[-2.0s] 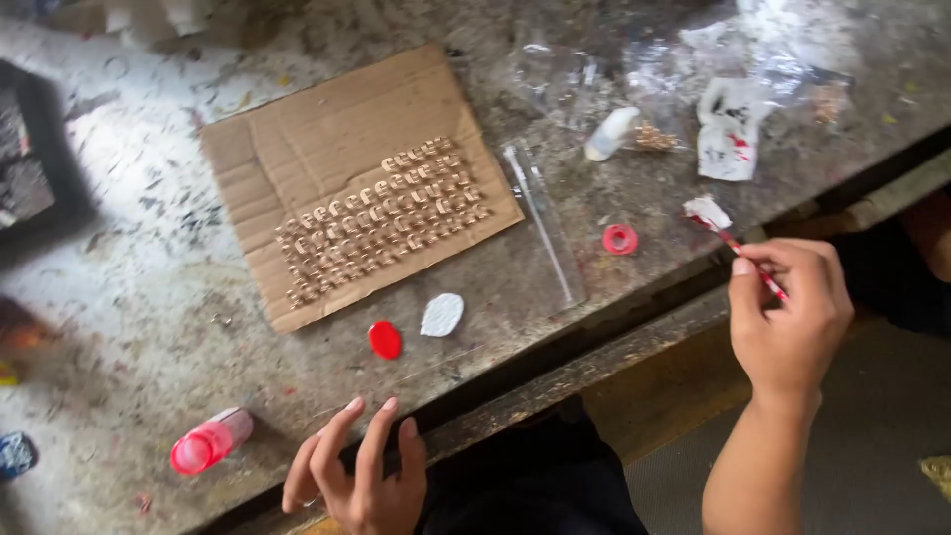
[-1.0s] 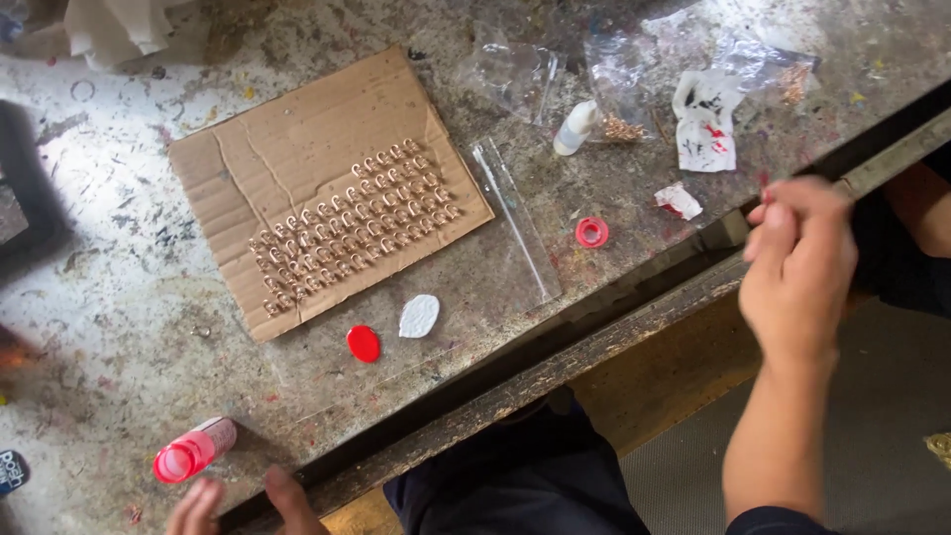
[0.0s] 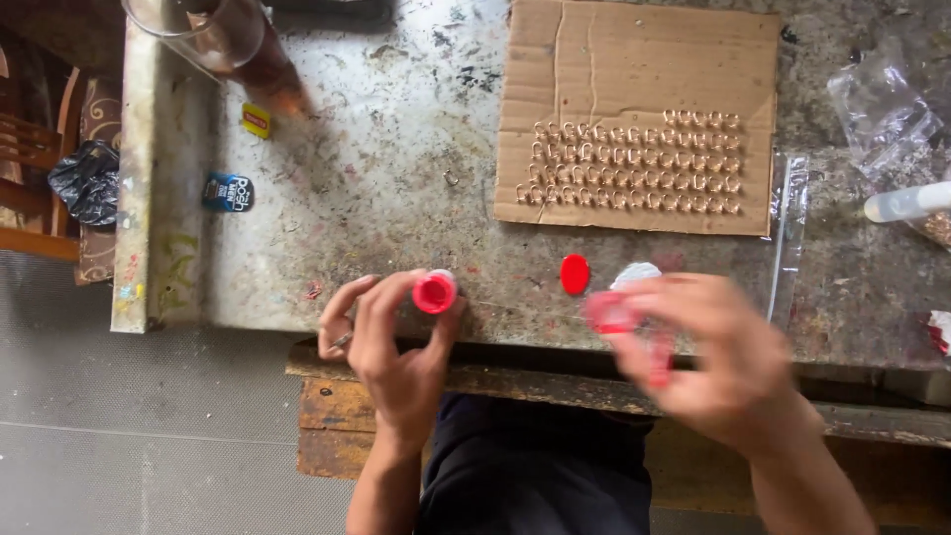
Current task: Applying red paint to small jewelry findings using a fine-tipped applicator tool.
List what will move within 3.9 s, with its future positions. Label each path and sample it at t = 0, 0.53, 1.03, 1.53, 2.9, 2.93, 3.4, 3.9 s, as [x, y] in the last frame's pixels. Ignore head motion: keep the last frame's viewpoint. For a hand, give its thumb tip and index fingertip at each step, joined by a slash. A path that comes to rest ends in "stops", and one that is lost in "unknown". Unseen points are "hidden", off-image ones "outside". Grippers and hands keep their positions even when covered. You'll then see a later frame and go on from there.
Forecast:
red fine-tipped applicator tool: [658, 361] [452, 274] [460, 308] hidden outside outside hidden hidden
red paint bottle: [435, 291] [456, 303] [454, 291] [701, 303] outside outside outside outside
red bottle cap: [608, 312] [453, 305] [577, 314] [700, 323] hidden hidden hidden hidden
small clear plastic bag for findings: [933, 186] [933, 186] [933, 186] [933, 186] [933, 186] [933, 186] outside hidden
clump of rose-gold jewelry findings: [936, 227] [936, 227] [936, 227] [936, 227] [936, 227] [936, 227] outside hidden
left hand: [460, 298]/[424, 280] [465, 305]/[449, 294] [451, 306]/[446, 293] [478, 358]/[435, 329] [447, 365]/[456, 360] [448, 364]/[455, 361] [447, 362]/[458, 363] [468, 398]/[475, 384]
right hand: [625, 324]/[654, 295] [469, 331]/[451, 309] [459, 329]/[467, 337] [713, 349]/[723, 327] outside outside outside unknown

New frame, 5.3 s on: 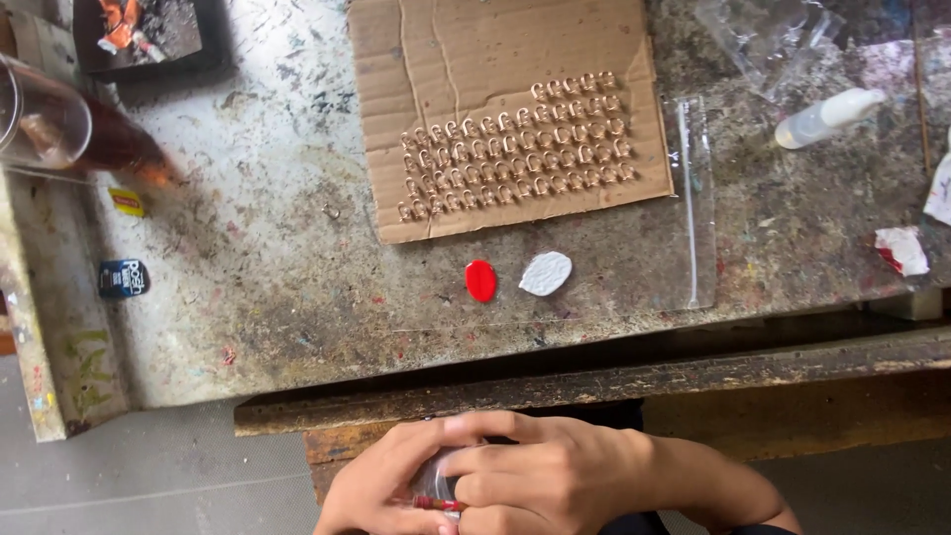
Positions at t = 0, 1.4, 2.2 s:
red fine-tipped applicator tool: [438, 504] [483, 410] [580, 406]
small clear plastic bag for findings: [437, 479] [295, 269] [465, 439]
left hand: [453, 528]/[473, 445] [324, 274]/[281, 222] [435, 480]/[450, 390]
right hand: [488, 524]/[460, 516] [489, 437]/[485, 432] [517, 445]/[572, 418]

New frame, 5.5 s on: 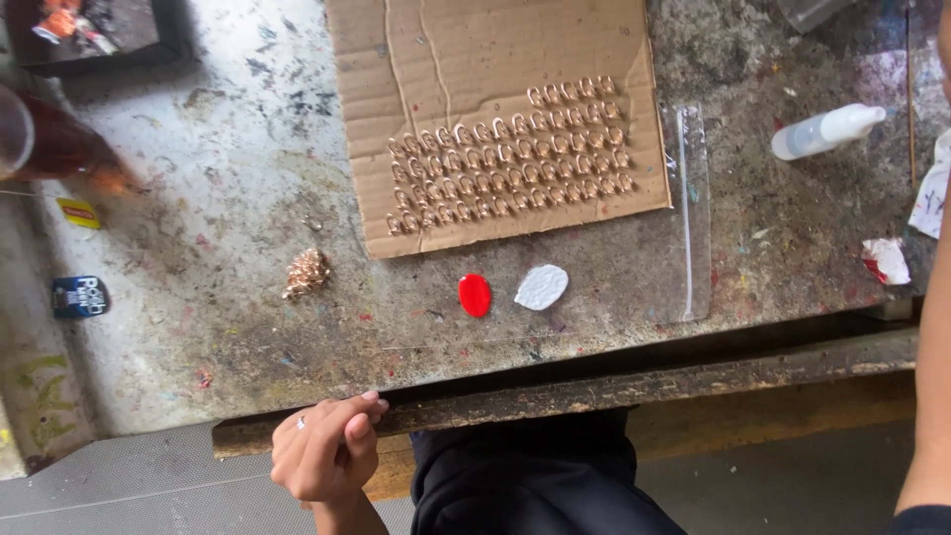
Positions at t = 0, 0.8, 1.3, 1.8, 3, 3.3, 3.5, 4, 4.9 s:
red fine-tipped applicator tool: hidden hidden [703, 394] [669, 370] [436, 375] [349, 409] [362, 403] [371, 399] [370, 397]
small rose-gold jewelry finding: hidden hidden hidden [278, 310] [303, 356] [310, 391] [316, 418] [329, 431] [321, 412]
left hand: [359, 416]/[372, 399] [277, 398]/[268, 394] [301, 290]/[284, 275] [287, 322]/[274, 315] [295, 361]/[301, 358] [314, 426]/[310, 414] [313, 419]/[306, 413] [321, 433]/[315, 430] [316, 421]/[313, 416]

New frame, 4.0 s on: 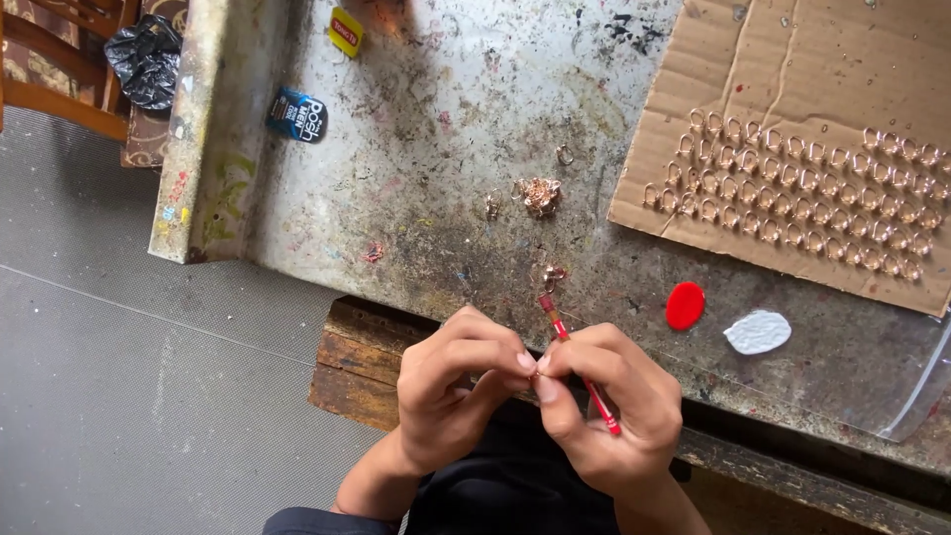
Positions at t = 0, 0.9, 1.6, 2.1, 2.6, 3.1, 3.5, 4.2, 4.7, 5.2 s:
red fine-tipped applicator tool: [578, 361] [580, 358] [579, 365] [570, 358] [547, 293] [589, 273] [579, 280] [600, 333] [588, 350] [587, 366]
small rose-gold jewelry finding: [535, 373] [525, 346] [523, 372] [517, 358] [502, 273] [515, 284] [517, 281] [521, 274] stops
small rose-gold jewelry finding: [553, 276] [553, 276] [553, 276] [553, 276] [553, 276] [553, 273] [541, 277] [546, 357] [540, 371] [543, 378]
left hand: [526, 371]/[525, 365] [518, 356]/[513, 348] [514, 381]/[519, 373] [506, 364]/[508, 362] [494, 292]/[494, 280] [529, 303]/[510, 277] [535, 288]/[532, 261] [557, 364]/[543, 345] [547, 367]/[534, 359] [550, 376]/[536, 368]
right hand: [542, 372]/[550, 368] [541, 368]/[548, 358] [542, 385]/[550, 380] [539, 375]/[535, 371] [523, 297]/[516, 281] [561, 270]/[565, 253] [560, 283]/[551, 272] [560, 369]/[561, 343] [558, 380]/[558, 366] [587, 392]/[558, 376]

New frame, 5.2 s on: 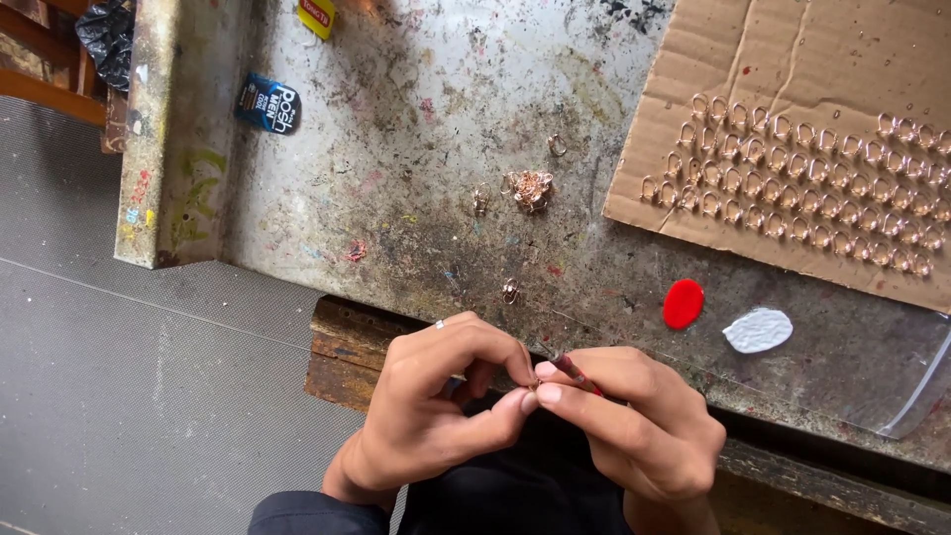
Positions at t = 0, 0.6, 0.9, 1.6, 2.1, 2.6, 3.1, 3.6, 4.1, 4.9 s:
red fine-tipped applicator tool: [580, 379] [578, 350] [589, 368] [543, 290] [596, 335] [617, 343] [639, 362] [637, 369] [620, 366] [663, 359]
small rose-gold jewelry finding: [533, 388] [540, 391] [538, 396] [506, 293] hidden hidden hidden hidden hidden hidden
small rose-gold jewelry finding: [478, 201] [478, 201] [478, 201] [478, 201] [492, 216] [505, 225] [577, 359] [581, 388] [578, 381] [545, 338]
left hand: [541, 389]/[526, 381] [541, 402]/[529, 392] [540, 406]/[527, 395] [486, 302]/[496, 287] [482, 215]/[472, 219] [502, 217]/[492, 218] [566, 366]/[574, 360] [582, 394]/[575, 386] [581, 391]/[569, 380] [534, 337]/[538, 337]
right hand: [578, 407]/[549, 390] [555, 390]/[553, 382] [555, 392]/[559, 390] [528, 306]/[519, 293] [545, 334]/[563, 318] [564, 338]/[585, 332] [582, 368]/[598, 353] [589, 387]/[602, 381] [586, 388]/[589, 381] [620, 379]/[631, 377]

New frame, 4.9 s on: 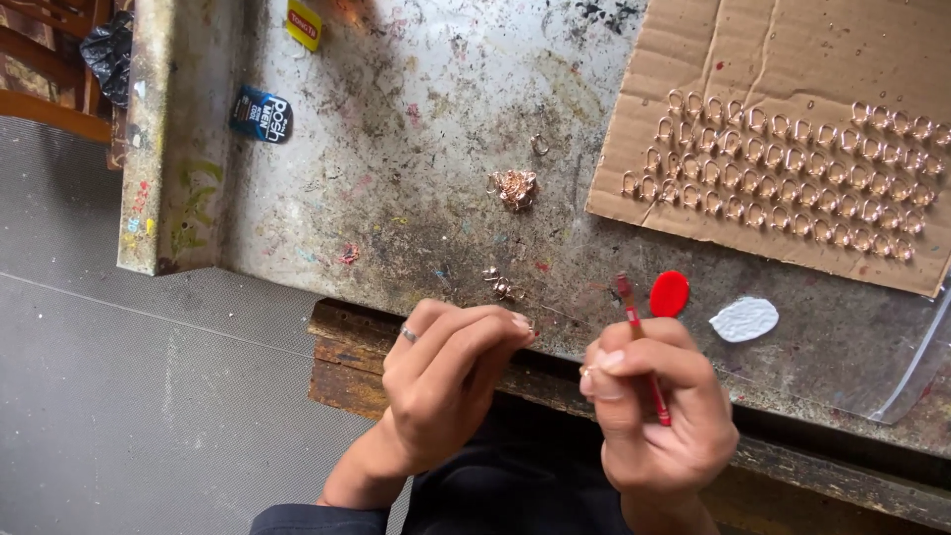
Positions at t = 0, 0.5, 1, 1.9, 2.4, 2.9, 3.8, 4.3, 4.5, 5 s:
red fine-tipped applicator tool: [642, 346] [530, 263] [609, 323] [643, 338] [624, 345] [617, 360] [600, 396] [640, 335] [574, 270] [582, 296]
small rose-gold jewelry finding: [529, 330] [495, 272] hidden hidden hidden hidden hidden hidden hidden hidden
small rose-gold jewelry finding: hidden hidden hidden [582, 338] [568, 362] [567, 369] [559, 402] [523, 335] [488, 283] hidden
left hand: [517, 329]/[520, 329] [473, 288]/[491, 263] [492, 181]/[487, 177] [571, 346]/[572, 331] [572, 365]/[552, 364] [572, 372]/[553, 370] [556, 398]/[553, 396] [527, 340]/[510, 338] [481, 281]/[470, 280] [481, 217]/[479, 203]
right hand: [601, 367]/[612, 365] [519, 287]/[514, 281] [558, 323]/[578, 313] [585, 340]/[601, 338] [575, 363]/[586, 355] [574, 376]/[585, 370] [588, 414]/[565, 411] [584, 341]/[601, 336] [544, 306]/[552, 293] [532, 307]/[553, 277]

